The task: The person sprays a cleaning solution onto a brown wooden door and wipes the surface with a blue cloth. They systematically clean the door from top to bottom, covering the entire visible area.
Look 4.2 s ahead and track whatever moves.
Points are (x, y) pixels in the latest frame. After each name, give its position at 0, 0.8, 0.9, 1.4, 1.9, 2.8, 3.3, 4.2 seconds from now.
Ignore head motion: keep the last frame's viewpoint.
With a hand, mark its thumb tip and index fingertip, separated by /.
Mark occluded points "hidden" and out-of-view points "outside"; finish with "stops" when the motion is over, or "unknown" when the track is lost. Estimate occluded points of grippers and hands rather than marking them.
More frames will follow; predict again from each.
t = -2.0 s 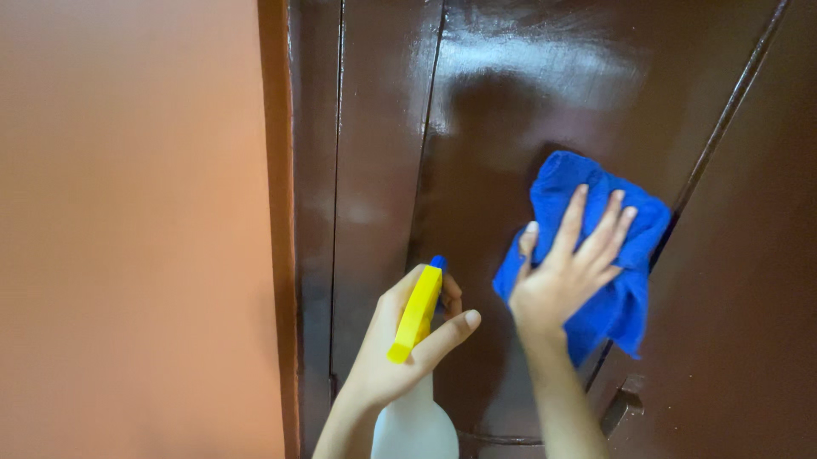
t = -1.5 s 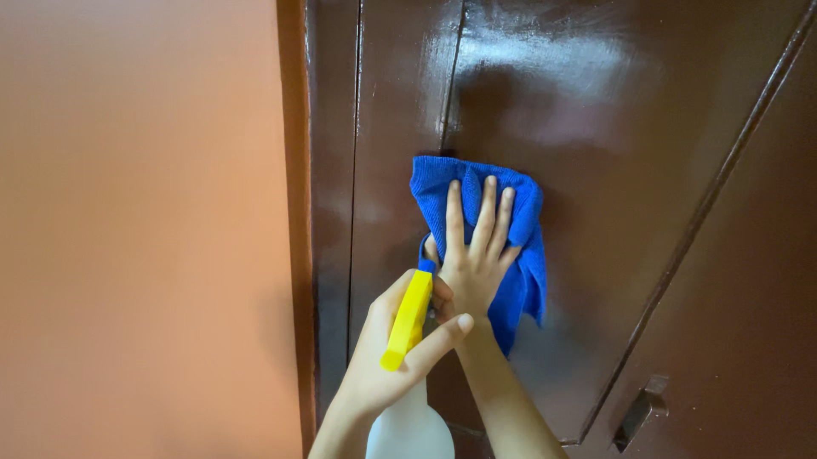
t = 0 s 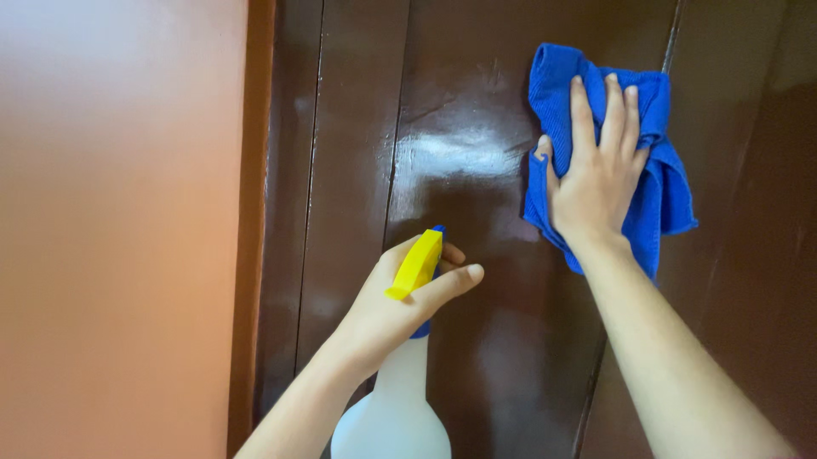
white spray bottle with yellow trigger: (401, 363) (418, 352) (418, 351) (418, 332) (420, 319) (423, 319) (420, 316) (422, 345)
blue cloth: (606, 153) (583, 297) (584, 309) (603, 223) (652, 110) (569, 185) (594, 52) (545, 228)
left hand: (477, 272)/(458, 269) (484, 266)/(471, 259) (482, 268)/(471, 263) (481, 272)/(465, 266) (482, 266)/(467, 261) (489, 257)/(475, 256) (482, 268)/(464, 262) (485, 295)/(476, 293)
right hand: (542, 140)/(578, 80) (523, 276)/(558, 229) (524, 287)/(558, 241) (541, 204)/(576, 152) (582, 89)/(622, 32) (509, 170)/(536, 115) (530, 38)/outside (491, 213)/(513, 162)

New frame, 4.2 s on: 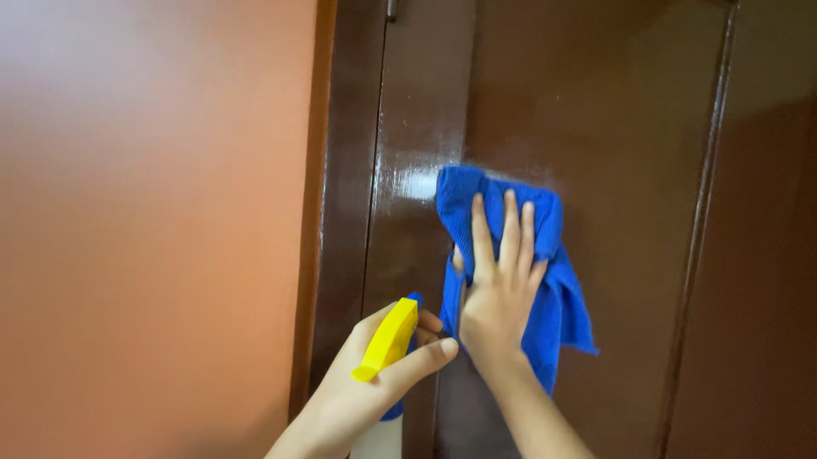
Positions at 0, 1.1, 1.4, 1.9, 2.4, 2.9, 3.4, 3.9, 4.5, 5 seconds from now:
white spray bottle with yellow trigger: (384, 405) outside outside outside outside outside outside outside outside outside
blue cloth: (511, 265) (509, 383) (557, 384) (556, 402) (499, 396) outside outside outside (524, 458) (511, 321)
left hand: (452, 348)/(441, 341) (419, 402)/(413, 389) (415, 417)/(407, 399) outside outside outside outside outside outside outside
right hand: (456, 248)/(477, 198) (458, 383)/(472, 336) (509, 372)/(532, 331) (502, 397)/(522, 353) (450, 384)/(479, 349) outside/(394, 435) outside outside (479, 458)/(495, 416) (469, 307)/(494, 268)

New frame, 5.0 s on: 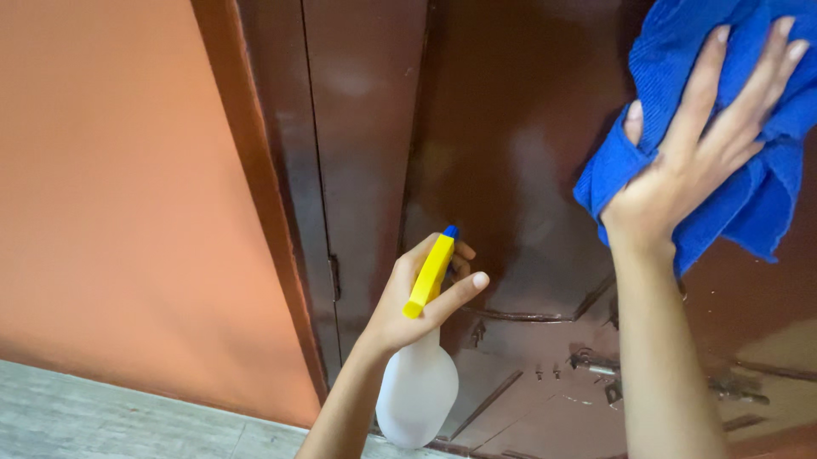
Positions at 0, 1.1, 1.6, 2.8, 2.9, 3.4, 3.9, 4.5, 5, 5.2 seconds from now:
white spray bottle with yellow trigger: (420, 351) (425, 355) (431, 354) (432, 347) (431, 345) (425, 345) (428, 339) stops
blue cloth: (709, 128) (564, 287) (514, 302) (662, 118) (696, 109) (708, 171) (606, 265) (613, 246) (724, 104) (693, 134)
left hand: (487, 282)/(469, 261) (490, 291)/(472, 272) (491, 291)/(473, 274) (485, 289)/(470, 271) (486, 288)/(470, 271) (480, 291)/(466, 273) (484, 289)/(468, 271) (483, 295)/(467, 277) stops
right hand: (644, 96)/(726, 24) (521, 300)/(519, 265) (478, 307)/(468, 282) (593, 98)/(640, 36) (619, 83)/(677, 22) (643, 145)/(712, 100) (551, 253)/(581, 224) (558, 232)/(588, 201) (638, 82)/(711, 10) (620, 107)/(688, 47)

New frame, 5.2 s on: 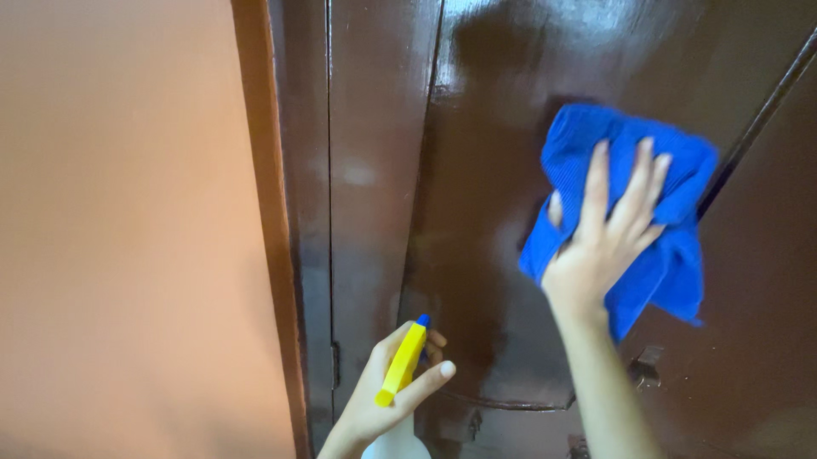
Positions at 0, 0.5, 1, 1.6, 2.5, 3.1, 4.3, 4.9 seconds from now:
white spray bottle with yellow trigger: (400, 413) (402, 396) (402, 395) (420, 349) (447, 324) (465, 281) (448, 282) (453, 261)
blue cloth: (620, 214) (536, 367) (603, 258) (624, 249) (584, 130) outside (516, 253) (517, 220)
left hand: (452, 368)/(439, 350) (454, 372)/(443, 348) (454, 368)/(441, 347) (476, 271)/(457, 258) (541, 247)/(514, 245) (559, 205)/(530, 202) (524, 227)/(500, 226) (523, 209)/(504, 201)
right hand: (556, 193)/(601, 145) (490, 362)/(507, 331) (543, 237)/(584, 196) (577, 230)/(629, 193) (513, 113)/(552, 30) outside (451, 257)/(457, 217) (468, 233)/(463, 194)

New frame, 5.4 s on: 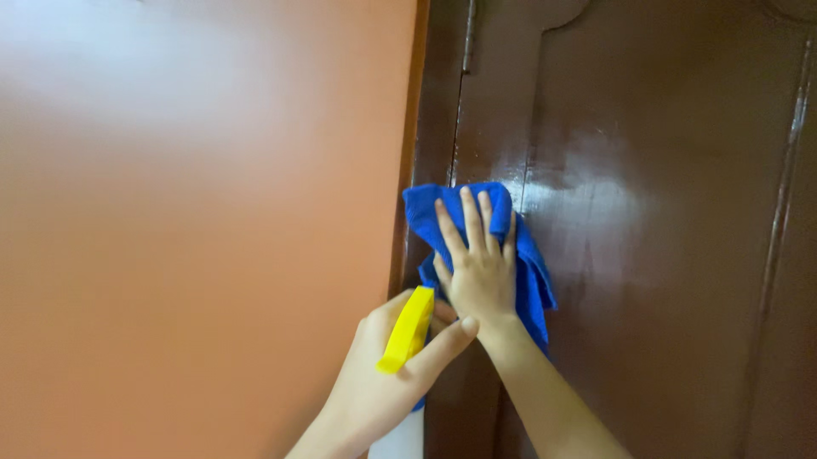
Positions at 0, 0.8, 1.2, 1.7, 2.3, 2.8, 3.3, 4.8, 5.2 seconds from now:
white spray bottle with yellow trigger: (401, 398) (411, 290) (394, 283) (398, 284) (394, 289) (391, 298) (391, 312) (384, 384) (383, 375)
blue cloth: (480, 255) (521, 231) (491, 153) (507, 119) (499, 172) (524, 100) (518, 144) (487, 359) (512, 208)
left hand: (471, 326)/(450, 332) (471, 145)/(461, 154) (459, 138)/(451, 158) (466, 144)/(456, 169) (455, 151)/(448, 177) (462, 171)/(453, 193) (460, 182)/(454, 203) (453, 277)/(440, 280) (454, 266)/(442, 271)
right hand: (437, 255)/(439, 202) (455, 211)/(465, 164) (430, 146)/(429, 87) (429, 100)/(450, 31) (443, 164)/(466, 95) (468, 68)/(502, 21) (450, 124)/(480, 66) (432, 349)/(450, 298) (458, 193)/(474, 138)

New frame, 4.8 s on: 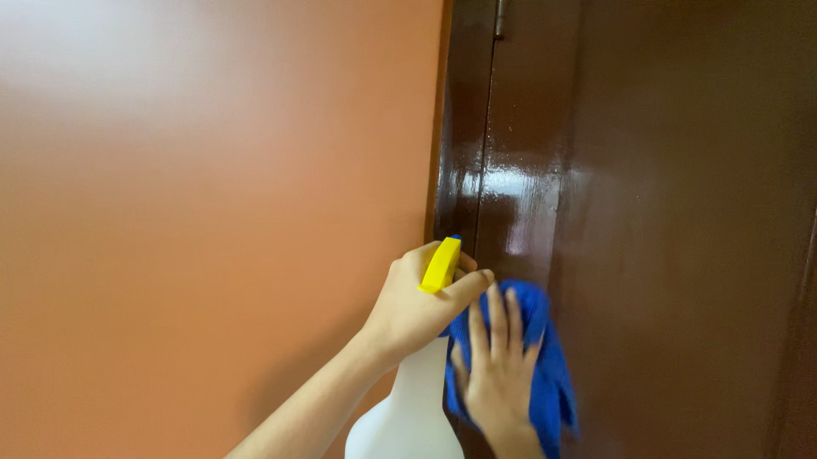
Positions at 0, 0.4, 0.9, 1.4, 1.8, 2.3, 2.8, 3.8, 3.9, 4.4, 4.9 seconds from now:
white spray bottle with yellow trigger: (417, 376) (416, 367) (431, 363) (435, 365) (432, 377) (422, 383) (416, 382) (417, 304) (418, 299) (428, 265) (416, 261)
blue cloth: (511, 357) (540, 211) (528, 195) (516, 301) (479, 411) (493, 428) (576, 245) (529, 326) (532, 328) (532, 310) (541, 375)
left hand: (486, 276)/(471, 278) (488, 266)/(474, 270) (501, 257)/(489, 264) (493, 262)/(484, 266) (485, 277)/(474, 285) (483, 290)/(467, 292) (482, 278)/(470, 283) (472, 227)/(456, 235) (477, 228)/(459, 235) (487, 192)/(470, 203) (480, 197)/(463, 212)
right hand: (456, 346)/(476, 297) (486, 194)/(506, 142) (482, 194)/(495, 134) (456, 315)/(450, 267) (436, 451)/(430, 411) (446, 458)/(431, 410) (524, 238)/(536, 185) (482, 357)/(469, 298) (482, 355)/(471, 297) (486, 333)/(484, 288) (485, 395)/(473, 352)

